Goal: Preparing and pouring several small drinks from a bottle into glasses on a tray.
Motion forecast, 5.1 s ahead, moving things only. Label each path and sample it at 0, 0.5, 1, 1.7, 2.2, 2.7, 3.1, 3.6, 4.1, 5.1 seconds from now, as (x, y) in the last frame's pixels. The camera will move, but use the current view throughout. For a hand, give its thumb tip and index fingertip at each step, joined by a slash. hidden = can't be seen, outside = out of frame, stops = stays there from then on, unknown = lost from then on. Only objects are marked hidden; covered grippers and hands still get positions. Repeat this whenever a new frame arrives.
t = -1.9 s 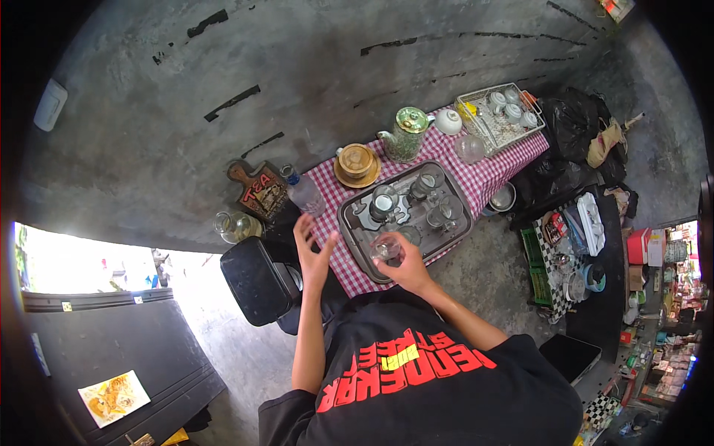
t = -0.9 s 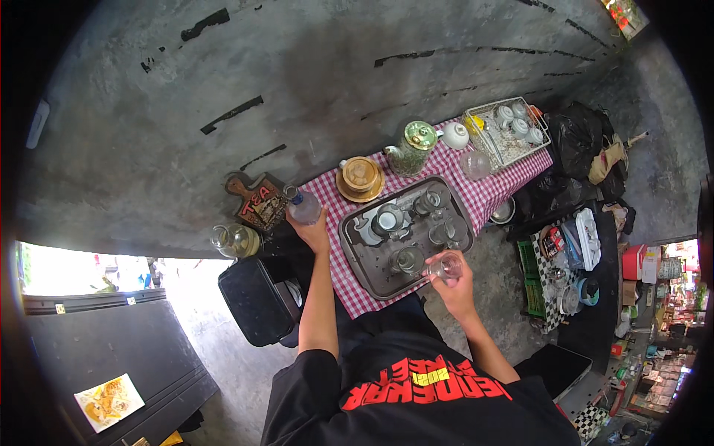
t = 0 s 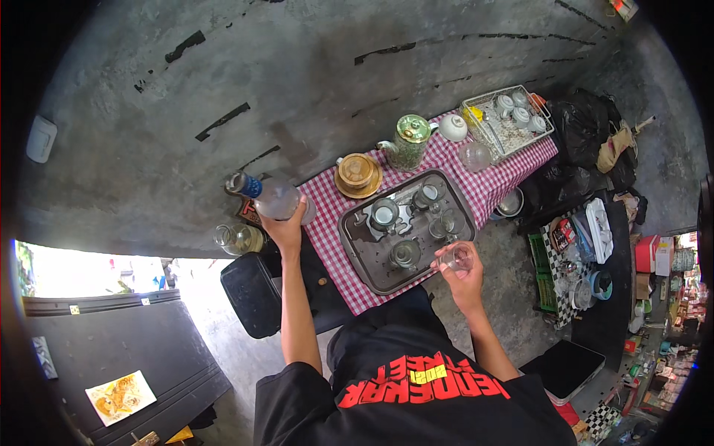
frosted bottle with blue neck: (278, 200) (317, 221) (400, 267) (451, 303) (456, 307) (452, 313) (453, 313) (453, 314) (451, 317) (454, 320)
small clear shot glass: (457, 259) (469, 244) (480, 230) (492, 238) (492, 240) (488, 244) (483, 246) (481, 248) (473, 250) (474, 255)
left hand: (304, 198)/(267, 191) (344, 236)/(307, 211) (404, 299)/(374, 256) (443, 340)/(417, 292) (449, 345)/(418, 301) (444, 351)/(411, 309) (446, 353)/(410, 310) (445, 354)/(411, 313) stops
right hand: (441, 265)/(450, 249) (453, 252)/(460, 234) (464, 241)/(471, 223) (471, 244)/(480, 233) (475, 245)/(484, 230) (474, 246)/(483, 233) (472, 250)/(479, 235) (471, 257)/(477, 237) (463, 263)/(469, 241) (462, 265)/(466, 250)

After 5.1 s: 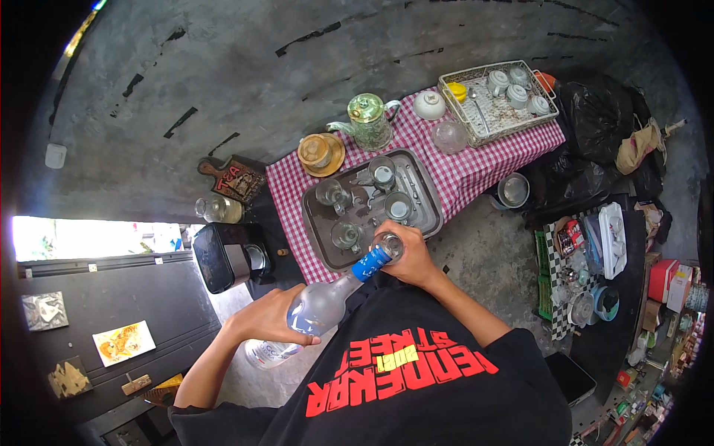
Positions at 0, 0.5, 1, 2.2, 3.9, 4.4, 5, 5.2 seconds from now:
frosted bottle with blue neck: (316, 310) (325, 307) (323, 283) (251, 177) (260, 179) stops
small clear shot glass: (387, 248) (395, 246) (406, 234) (392, 242) (430, 216) (425, 211) stops
left hand: (317, 342)/(312, 298) (329, 339)/(318, 292) (343, 308)/(320, 271) (274, 173)/(247, 180) (357, 241)/(330, 218) (362, 240)/(338, 218) unknown
right hand: (372, 256)/(376, 240) (374, 255)/(382, 241) (381, 238)/(392, 227) (370, 238)/(382, 233) (411, 217)/(423, 213) (414, 220)/(420, 202) stops

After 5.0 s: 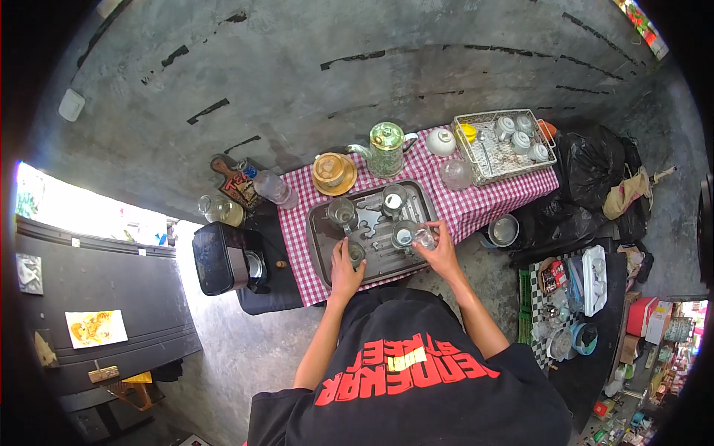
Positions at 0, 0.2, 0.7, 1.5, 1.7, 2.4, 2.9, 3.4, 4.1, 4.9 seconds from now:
small clear shot glass: (425, 237) (425, 237) (421, 225) (414, 196) (412, 194) (408, 191) (405, 185) (414, 179) (442, 242) (429, 252)
right hand: (415, 244)/(427, 227) (415, 244)/(426, 227) (412, 230)/(423, 212) (406, 204)/(413, 183) (406, 203)/(411, 183) (404, 199)/(406, 178) (399, 193)/(405, 177) (405, 190)/(415, 166) (434, 245)/(447, 231) (420, 252)/(434, 238)

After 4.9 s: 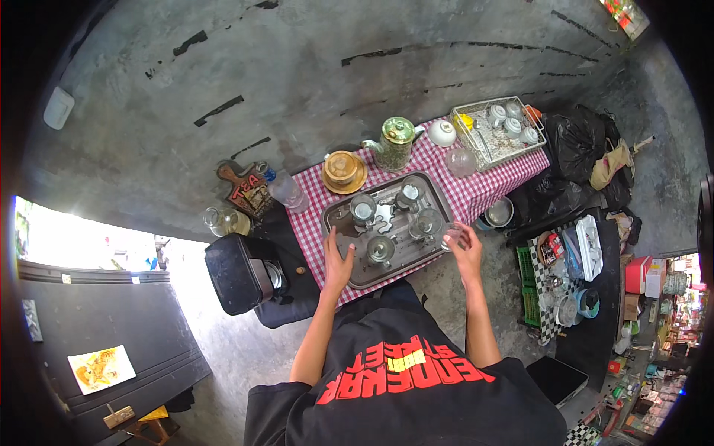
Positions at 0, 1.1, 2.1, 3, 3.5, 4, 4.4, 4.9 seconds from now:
frosted bottle with blue neck: (287, 190) (288, 190) (276, 190) (301, 186) (336, 248) (331, 282) (323, 295) (313, 300)
small clear shot glass: (453, 236) (446, 250) (460, 261) (456, 244) (444, 246) (412, 239) (397, 240) (384, 243)
left hand: (351, 246)/(333, 227) (286, 169)/(279, 173) (290, 182)/(258, 182) (313, 208)/(296, 157) (339, 280)/(342, 228) (335, 314)/(338, 263) (327, 328)/(331, 284) (318, 330)/(319, 289)
right hand: (446, 238)/(454, 223) (436, 254)/(454, 240) (448, 262)/(467, 251) (444, 252)/(468, 235) (426, 260)/(456, 232) (400, 260)/(424, 221) (389, 257)/(406, 223) (378, 259)/(388, 226)

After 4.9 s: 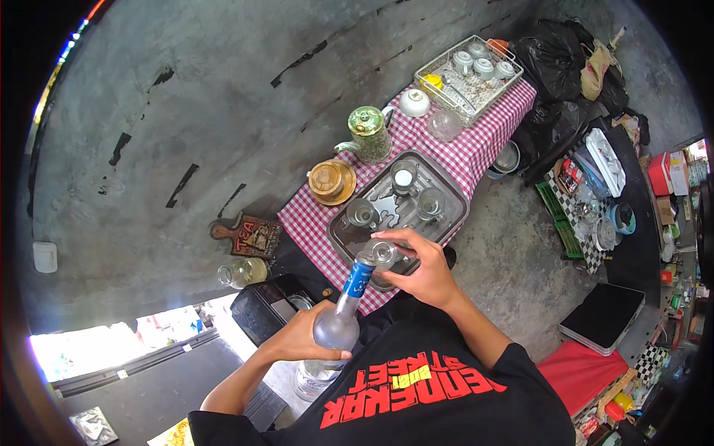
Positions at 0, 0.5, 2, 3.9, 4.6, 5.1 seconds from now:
frosted bottle with blue neck: (335, 331) (329, 337) (321, 334) (317, 333) (330, 327) (291, 296)
small clear shot glass: (383, 254) (374, 259) (373, 260) hidden (372, 254) (394, 229)
left hand: (349, 358)/(341, 316) (343, 363)/(336, 325) (331, 359)/(327, 326) (329, 359)/(323, 326) (344, 352)/(331, 308) (322, 296)/(283, 280)

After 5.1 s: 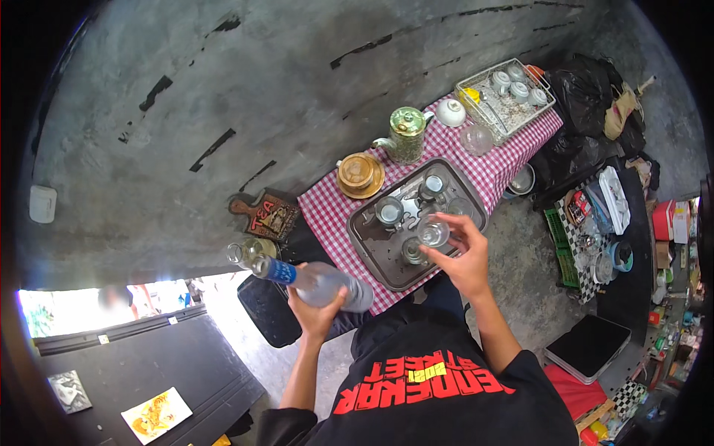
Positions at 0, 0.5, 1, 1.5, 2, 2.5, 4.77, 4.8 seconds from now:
frosted bottle with blue neck: (319, 284) (304, 212) (299, 208) (304, 210) stops
small clear shot glass: (434, 232) (471, 237) (485, 237) (487, 225) (485, 217) (481, 209) (478, 196) (477, 196)
left hand: (346, 288)/(305, 267) (322, 203)/(286, 208) (312, 199)/(278, 204) (317, 208)/(279, 210) (370, 254)/(340, 250) (402, 255)/(378, 250) (388, 256)/(366, 251) (388, 256)/(366, 251)
right hand: (423, 249)/(436, 217) (458, 250)/(478, 223) (473, 246)/(494, 226) (476, 233)/(492, 215) (479, 225)/(485, 203) (479, 218)/(478, 194) (476, 209)/(473, 183) (474, 209)/(472, 184)

